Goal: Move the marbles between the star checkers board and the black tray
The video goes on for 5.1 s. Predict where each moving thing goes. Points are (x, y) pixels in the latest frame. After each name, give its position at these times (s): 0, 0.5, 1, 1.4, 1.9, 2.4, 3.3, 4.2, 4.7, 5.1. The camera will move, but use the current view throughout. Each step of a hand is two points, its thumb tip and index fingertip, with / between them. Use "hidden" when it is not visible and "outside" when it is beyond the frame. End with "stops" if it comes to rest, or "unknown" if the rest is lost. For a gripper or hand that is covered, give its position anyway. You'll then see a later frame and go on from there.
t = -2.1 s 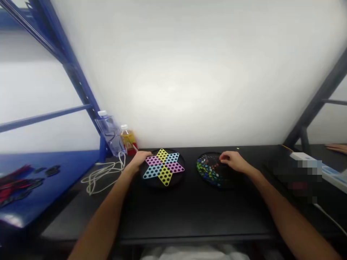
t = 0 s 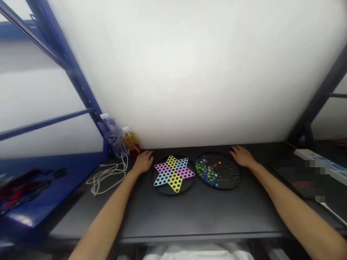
handful of red marbles: (215, 166) (215, 166) (215, 166) (215, 166) (215, 166) (215, 165) (216, 165) (213, 166) (223, 157) (216, 164)
right hand: (232, 152)/(232, 148) (232, 153)/(232, 149) (232, 154)/(233, 150) (233, 154)/(233, 150) (234, 153)/(232, 150) (219, 167)/(213, 164) (217, 167)/(216, 167) (214, 167)/(210, 167) (222, 148)/(219, 154) (213, 165)/(216, 167)

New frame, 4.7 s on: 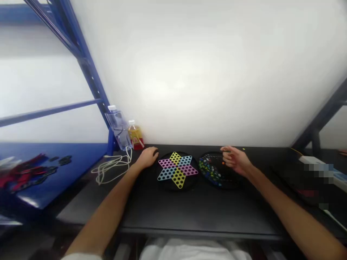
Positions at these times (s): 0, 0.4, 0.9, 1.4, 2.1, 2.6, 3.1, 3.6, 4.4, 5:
handful of red marbles: (228, 157) (220, 162) (220, 157) (215, 155) (225, 154) (211, 161) (228, 154) (232, 152) (201, 153) (191, 158)
right hand: (227, 148)/(223, 153) (216, 164)/(219, 166) (220, 157)/(218, 158) (211, 154)/(216, 158) (221, 145)/(220, 151) (208, 164)/(210, 162) (225, 145)/(223, 147) (230, 145)/(235, 146) (198, 140)/(202, 149) (188, 145)/(190, 155)

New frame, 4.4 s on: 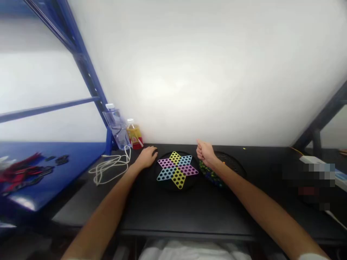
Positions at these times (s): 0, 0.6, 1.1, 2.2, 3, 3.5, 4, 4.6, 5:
handful of red marbles: (202, 152) (192, 158) (191, 160) (195, 163) stops
handful of white marbles: hidden hidden hidden hidden hidden (209, 160) (216, 155) (209, 156) (212, 155)
right hand: (198, 140)/(203, 148) (188, 145)/(191, 155) (188, 147)/(190, 155) (205, 155)/(200, 154) (207, 156)/(201, 153) (211, 160)/(205, 158) (212, 148)/(211, 150) (207, 153)/(208, 156) (210, 152)/(215, 158)

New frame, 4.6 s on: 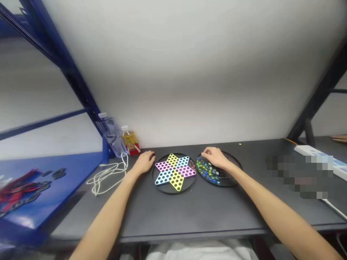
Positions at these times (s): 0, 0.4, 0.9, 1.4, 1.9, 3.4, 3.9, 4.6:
handful of white marbles: (206, 155) (208, 154) (212, 161) (217, 152) (214, 166) (214, 166) (224, 151) (218, 168)
right hand: (203, 153)/(205, 155) (205, 152)/(211, 157) (211, 165)/(211, 164) (213, 142)/(219, 151) (213, 169)/(213, 168) (214, 169)/(213, 169) (220, 143)/(217, 148) (216, 175)/(218, 174)

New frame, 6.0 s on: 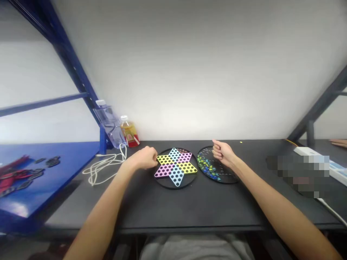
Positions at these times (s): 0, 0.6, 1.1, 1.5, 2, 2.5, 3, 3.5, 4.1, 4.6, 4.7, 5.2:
handful of white marbles: (219, 151) (194, 150) (192, 155) (194, 161) stops
handful of pale blue marbles: hidden hidden hidden hidden hidden (210, 155) (213, 149) (208, 152) (210, 157) (223, 148) (223, 150) (217, 165)
left hand: (156, 163)/(154, 164) (154, 146)/(152, 153) (155, 146)/(153, 153) (156, 147)/(153, 154) (157, 149)/(155, 155) (157, 150)/(155, 155) (157, 151)/(156, 154) stops
right hand: (214, 140)/(221, 149) (189, 139)/(195, 147) (190, 140)/(193, 148) (194, 138)/(196, 146) (211, 157)/(209, 158) (209, 154)/(210, 156) (211, 147)/(213, 151) (207, 151)/(207, 153) (208, 158)/(210, 160) (221, 141)/(220, 148) (220, 141)/(223, 149) (215, 169)/(216, 169)

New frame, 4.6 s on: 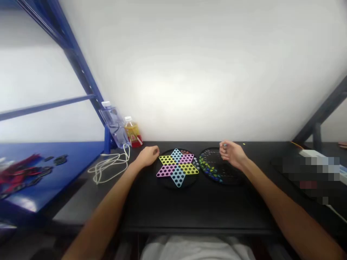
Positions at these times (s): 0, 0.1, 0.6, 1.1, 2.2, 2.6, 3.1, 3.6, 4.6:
handful of pale blue marbles: (225, 149) (226, 151) (219, 166) (227, 151) (224, 150) (236, 149) (222, 171) (222, 173) (221, 157)
left hand: (159, 153)/(159, 154) (159, 153)/(159, 154) (159, 154)/(159, 154) (159, 153)/(159, 153) (159, 153)/(159, 152) (158, 152)/(159, 152) (160, 152)/(160, 152) (174, 157)/(177, 157) (170, 162)/(163, 165)
right hand: (223, 142)/(222, 149) (223, 142)/(226, 151) (217, 170)/(218, 171) (225, 144)/(222, 149) (225, 150)/(224, 153) (234, 138)/(238, 147) (221, 175)/(224, 177) (220, 176)/(223, 176) (216, 144)/(223, 154)

